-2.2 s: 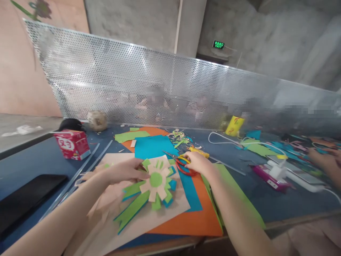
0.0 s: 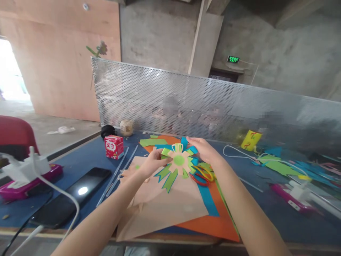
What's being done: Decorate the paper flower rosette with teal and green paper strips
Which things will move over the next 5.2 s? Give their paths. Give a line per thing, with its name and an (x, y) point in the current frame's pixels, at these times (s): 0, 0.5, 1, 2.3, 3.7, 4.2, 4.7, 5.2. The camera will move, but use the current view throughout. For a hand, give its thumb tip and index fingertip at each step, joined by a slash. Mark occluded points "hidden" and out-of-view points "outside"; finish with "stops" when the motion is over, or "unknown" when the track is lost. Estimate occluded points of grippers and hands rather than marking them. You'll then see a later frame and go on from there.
green, peach and teal paper rosette: (179, 161) (179, 161) (174, 153) (176, 158) (176, 162) (177, 166) (178, 169) (178, 170)
left hand: (173, 159)/(173, 157) (174, 162)/(172, 156) (170, 155)/(168, 151) (161, 148)/(158, 150) (170, 155)/(168, 150) (170, 153)/(166, 155) (168, 150)/(168, 153) (165, 146)/(163, 150)
right hand: (186, 137)/(185, 144) (181, 152)/(180, 138) (181, 158)/(179, 153) (182, 162)/(181, 160) (185, 162)/(185, 158) (185, 165)/(187, 162) (181, 166)/(181, 165) (182, 166)/(181, 163)

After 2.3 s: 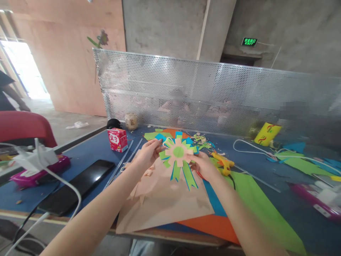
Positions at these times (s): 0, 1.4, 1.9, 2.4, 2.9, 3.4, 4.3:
green, peach and teal paper rosette: (178, 152) (178, 156) (180, 160) (181, 163) (181, 164) (183, 160) (182, 167)
left hand: (163, 141)/(160, 143) (172, 148)/(170, 143) (172, 147)/(168, 148) (170, 143)/(170, 146) (166, 139)/(164, 143) (177, 152)/(175, 144) (182, 160)/(180, 149)

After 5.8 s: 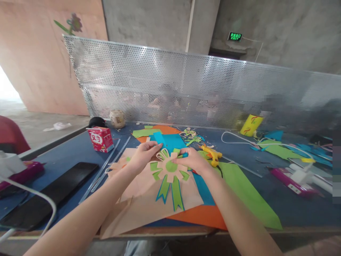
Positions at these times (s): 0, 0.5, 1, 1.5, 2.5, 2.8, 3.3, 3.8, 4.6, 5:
left hand: (164, 144)/(161, 150) (158, 145)/(161, 129) (155, 140)/(160, 136) (155, 139)/(160, 138) (156, 140)/(161, 134) (157, 138)/(160, 136) (162, 143)/(160, 136) stops

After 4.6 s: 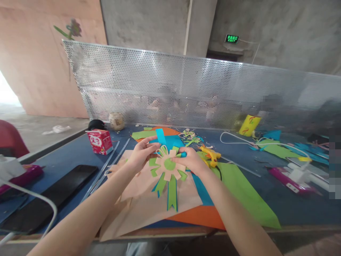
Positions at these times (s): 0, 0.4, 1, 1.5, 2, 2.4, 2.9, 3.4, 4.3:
left hand: (160, 145)/(159, 138) (161, 145)/(159, 140) (162, 145)/(161, 139) (167, 156)/(163, 143) (153, 143)/(159, 134) (161, 148)/(162, 146) (161, 146)/(163, 146) (164, 153)/(164, 143) (160, 145)/(158, 133)
right hand: (171, 159)/(173, 156) (172, 158)/(172, 156) (173, 156)/(173, 155) (172, 154)/(174, 154) (171, 158)/(173, 157) (173, 154)/(173, 153) (174, 153)/(175, 151) (175, 153)/(175, 151) (171, 158)/(170, 154)

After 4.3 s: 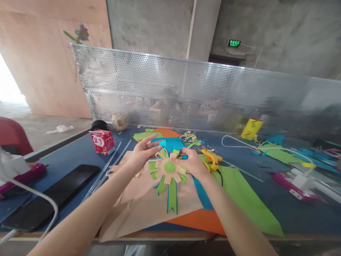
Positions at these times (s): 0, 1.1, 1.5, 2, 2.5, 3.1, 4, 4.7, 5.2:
green, peach and teal paper rosette: (170, 168) (169, 171) (170, 165) (171, 166) (169, 167) (164, 164) (166, 165) (167, 166) (165, 163)
left hand: (161, 147)/(160, 135) (161, 149)/(151, 127) (161, 148)/(161, 136) (160, 148)/(161, 144) (160, 149)/(161, 144) (157, 155)/(160, 145) (162, 163)/(163, 149) (161, 167)/(168, 162) (164, 167)/(169, 147)
right hand: (172, 160)/(172, 156) (170, 163)/(170, 161) (174, 158)/(174, 157) (174, 158)/(172, 155) (172, 161)/(172, 161) (174, 162)/(172, 160) (176, 163)/(172, 162) (179, 164)/(173, 163) (176, 163)/(172, 161)

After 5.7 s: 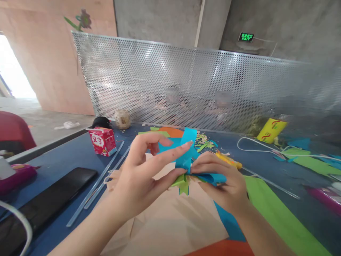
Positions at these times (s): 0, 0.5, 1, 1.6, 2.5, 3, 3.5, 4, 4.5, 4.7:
green, peach and teal paper rosette: (186, 176) (191, 178) (190, 173) (183, 164) (182, 160) (180, 161) (180, 159) (179, 156) (180, 161) (180, 162)
left hand: (175, 169)/(186, 149) (181, 186)/(194, 166) (180, 178)/(196, 159) (176, 168)/(178, 139) (173, 164)/(171, 130) (171, 164)/(168, 130) (174, 160)/(169, 140) (159, 146)/(168, 142) (177, 165)/(174, 130) (172, 160)/(172, 129)
right hand: (197, 175)/(190, 175) (203, 176)/(197, 176) (202, 175)/(194, 174) (195, 174)/(185, 167) (189, 171)/(182, 168) (188, 172)/(181, 167) (191, 170)/(182, 164) (195, 167)/(184, 161) (196, 169)/(184, 164) (194, 171)/(181, 167)

